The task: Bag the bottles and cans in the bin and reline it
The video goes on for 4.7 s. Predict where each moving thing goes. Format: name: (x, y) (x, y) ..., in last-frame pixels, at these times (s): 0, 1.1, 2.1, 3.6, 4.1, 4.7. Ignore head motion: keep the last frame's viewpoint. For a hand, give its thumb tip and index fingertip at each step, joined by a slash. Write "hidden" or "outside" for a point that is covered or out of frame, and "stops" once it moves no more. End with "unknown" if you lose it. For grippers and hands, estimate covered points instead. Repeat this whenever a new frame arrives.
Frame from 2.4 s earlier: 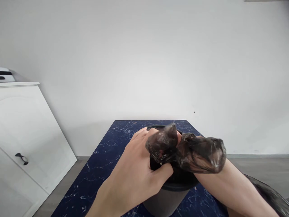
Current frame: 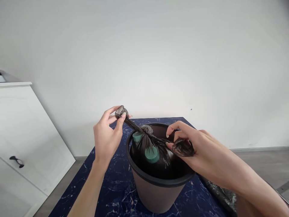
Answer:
filled black trash bag: (154, 152) (162, 143) (192, 127) (204, 148) stops
empty black bin liner: (224, 196) (224, 196) (224, 196) (224, 196) (224, 196) outside
brown plastic bin with black rim: (159, 172) (159, 172) (157, 169) (138, 155) (141, 152) (141, 152)
left hand: (127, 113)/(122, 108) (138, 130)/(133, 97) (135, 136)/(140, 118) (129, 125)/(128, 117) (131, 125)/(131, 120) (134, 127)/(135, 118)
right hand: (174, 145)/(170, 141) (170, 123)/(168, 123) (204, 118)/(207, 117) (226, 158)/(235, 150) (220, 213)/(211, 195) (243, 213)/(246, 203)

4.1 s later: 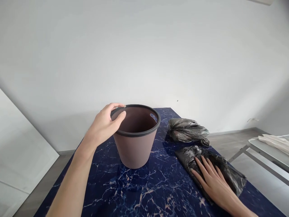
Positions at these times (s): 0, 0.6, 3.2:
empty black bin liner: (209, 168) (197, 185) (203, 184)
left hand: (127, 111)/(125, 107) (130, 111)/(130, 103) (174, 188)/(174, 175)
right hand: (194, 177)/(189, 167) (209, 173)/(212, 168) (228, 170)/(230, 150)

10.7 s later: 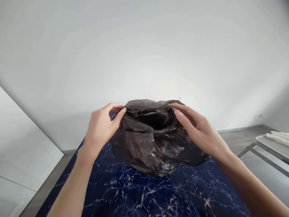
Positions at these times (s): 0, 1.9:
left hand: (127, 110)/(123, 109) (124, 136)/(122, 128)
right hand: (175, 114)/(169, 106) (168, 140)/(175, 117)

